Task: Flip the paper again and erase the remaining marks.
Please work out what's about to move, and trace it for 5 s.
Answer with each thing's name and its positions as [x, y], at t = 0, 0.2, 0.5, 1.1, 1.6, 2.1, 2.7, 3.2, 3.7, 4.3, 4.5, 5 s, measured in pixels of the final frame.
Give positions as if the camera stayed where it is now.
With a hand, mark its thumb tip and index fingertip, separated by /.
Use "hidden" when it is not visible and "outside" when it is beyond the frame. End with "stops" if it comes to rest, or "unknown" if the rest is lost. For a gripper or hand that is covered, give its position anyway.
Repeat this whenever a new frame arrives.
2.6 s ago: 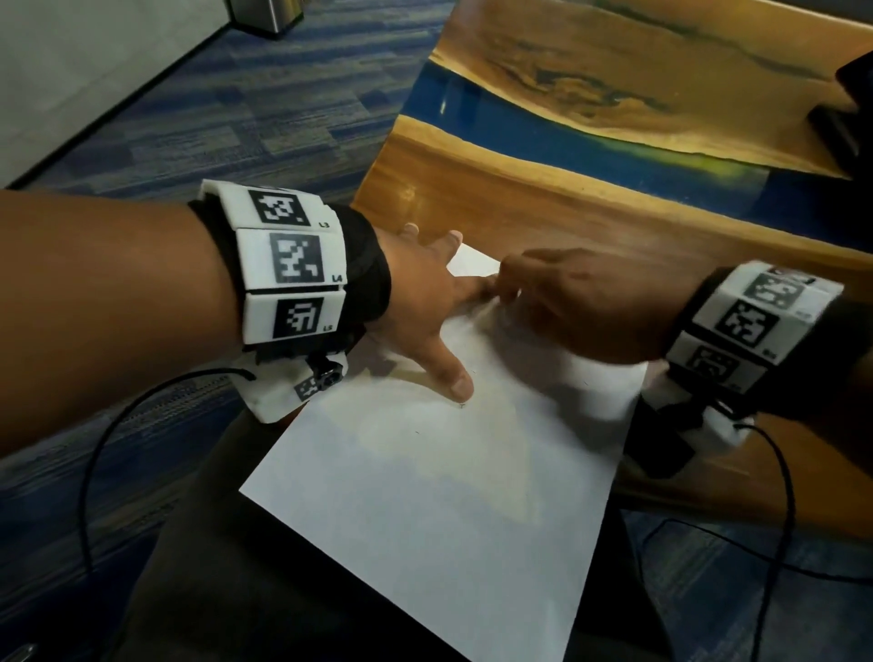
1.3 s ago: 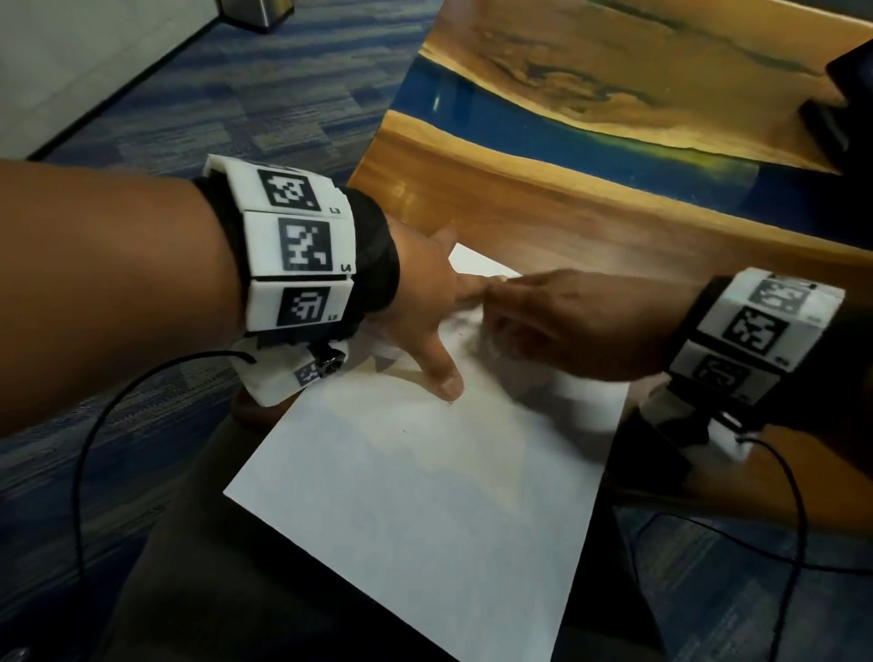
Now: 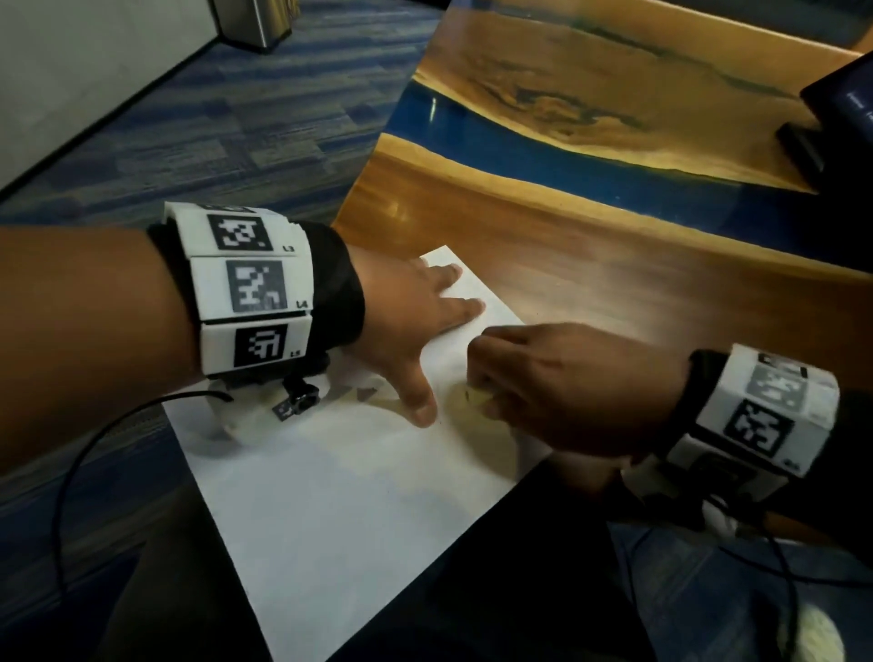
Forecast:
white stick eraser: [477, 396] hidden hidden hidden hidden hidden hidden hidden [547, 329] [540, 349] [537, 355] [530, 373]
left hand: [427, 416]/[480, 294] [428, 415]/[480, 296] [427, 419]/[479, 299] [465, 431]/[491, 310] [461, 430]/[507, 305] [456, 430]/[506, 307] [461, 433]/[513, 306] [459, 433]/[515, 308] [466, 434]/[502, 321] [478, 449]/[502, 318] [468, 449]/[505, 318] [488, 445]/[501, 331]
right hand: [478, 406]/[485, 389] [483, 360]/[492, 352] [476, 367]/[492, 362] [494, 401]/[476, 395] [512, 356]/[493, 353] [502, 355]/[495, 335] [529, 354]/[497, 329] [530, 400]/[507, 391] [526, 357]/[537, 347] [491, 417]/[490, 382] [511, 378]/[515, 348] [540, 397]/[527, 366]

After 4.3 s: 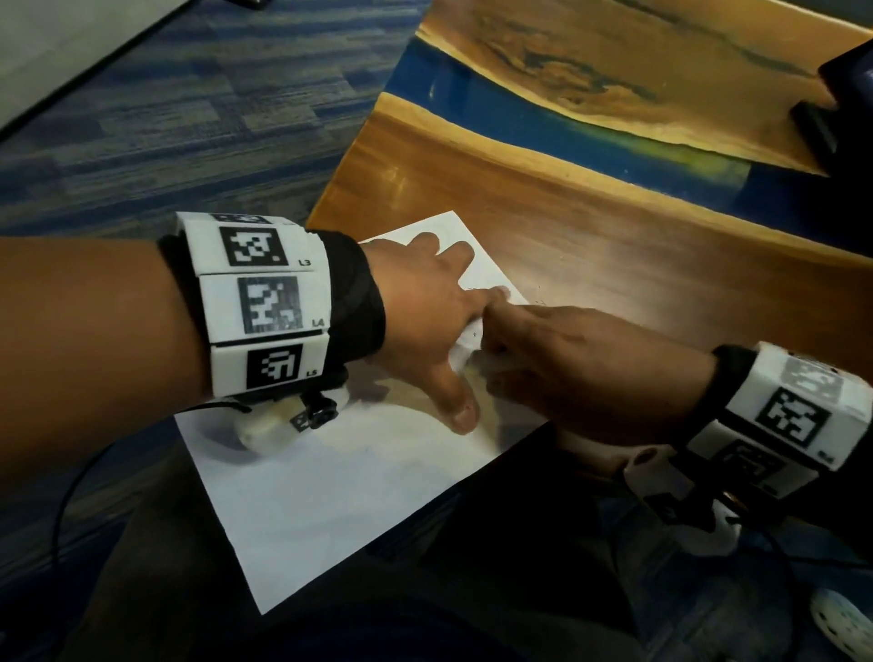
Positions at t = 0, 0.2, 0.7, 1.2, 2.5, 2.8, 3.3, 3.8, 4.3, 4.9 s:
white sheet of paper: [368, 410] [367, 406] [357, 398] [359, 401] [355, 407] [356, 410] [361, 400] [360, 392] [395, 315] [392, 315]
white stick eraser: [542, 320] [539, 327] [532, 344] hidden hidden hidden [571, 346] [582, 321] [540, 275] [451, 362]
left hand: [474, 421]/[502, 290] [464, 421]/[506, 290] [484, 417]/[501, 304] [490, 415]/[522, 298] [492, 416]/[517, 291] [493, 415]/[516, 290] [485, 416]/[513, 294] [454, 427]/[517, 312] [436, 370]/[485, 248] [434, 397]/[496, 269]
right hand: [489, 389]/[489, 354] [511, 351]/[516, 320] [541, 369]/[528, 338] [535, 356]/[553, 345] [525, 417]/[528, 389] [537, 418]/[533, 394] [580, 367]/[581, 348] [589, 337]/[564, 302] [544, 277]/[536, 260] [468, 400]/[460, 360]

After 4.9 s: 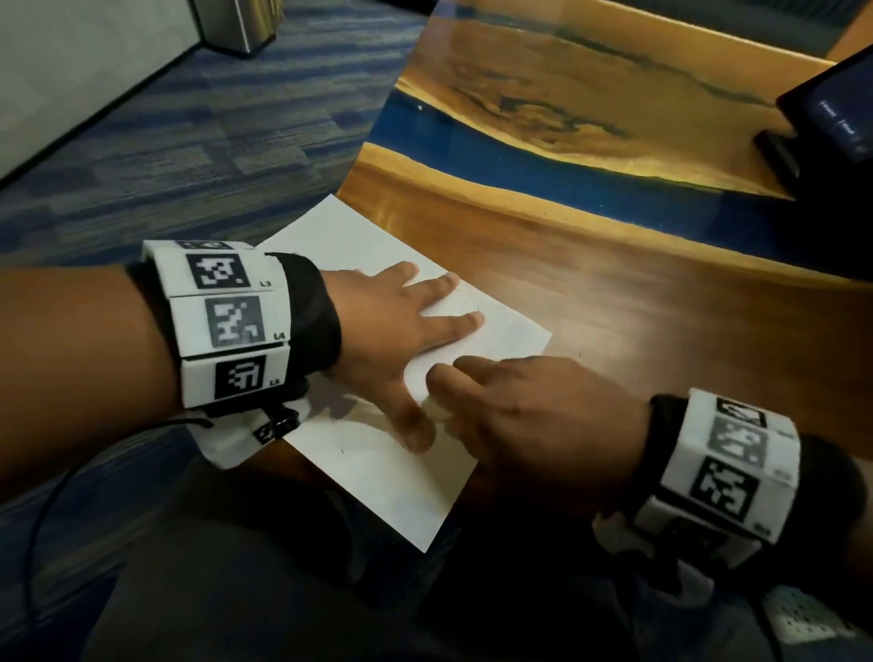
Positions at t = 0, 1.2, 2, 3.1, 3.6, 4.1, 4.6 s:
white stick eraser: [438, 408] [500, 394] hidden [528, 305] [516, 369] [496, 347] [572, 295]
left hand: [423, 443]/[479, 310] [439, 458]/[507, 317] [443, 471]/[502, 319] [469, 431]/[499, 358] [461, 436]/[502, 384] [458, 447]/[502, 398] [499, 376]/[528, 342]
right hand: [457, 446]/[446, 406] [511, 393]/[511, 382] [494, 412]/[485, 389] [535, 308]/[524, 292] [528, 360]/[499, 362] [510, 350]/[484, 345] [569, 302]/[562, 288]

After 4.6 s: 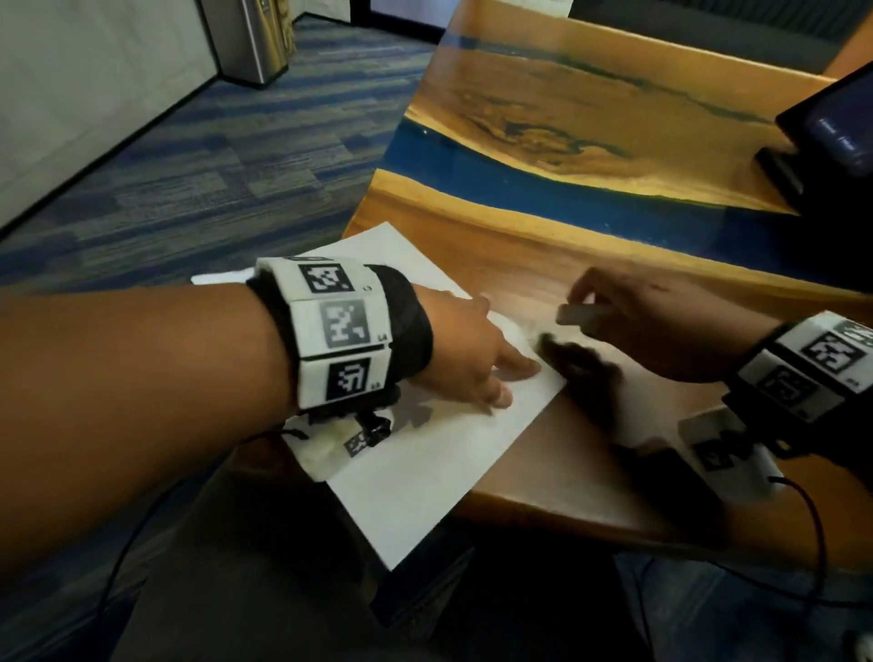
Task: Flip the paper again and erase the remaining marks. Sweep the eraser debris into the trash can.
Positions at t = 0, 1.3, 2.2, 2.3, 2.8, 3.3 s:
white sheet of paper: [402, 382] [498, 80] [524, 151] [523, 149] [482, 199] [495, 187]
white stick eraser: [580, 314] [697, 378] [697, 378] [697, 378] [665, 355] [573, 209]
left hand: [511, 393]/[539, 360] [358, 76]/[369, 75] [407, 152]/[381, 100] [411, 175]/[417, 154] [414, 194]/[432, 193] [448, 216]/[430, 195]
right hand: [577, 321]/[571, 307] [607, 119]/[605, 123] [607, 179]/[593, 180] [600, 185]/[597, 182] [647, 367]/[648, 357] [559, 219]/[562, 214]

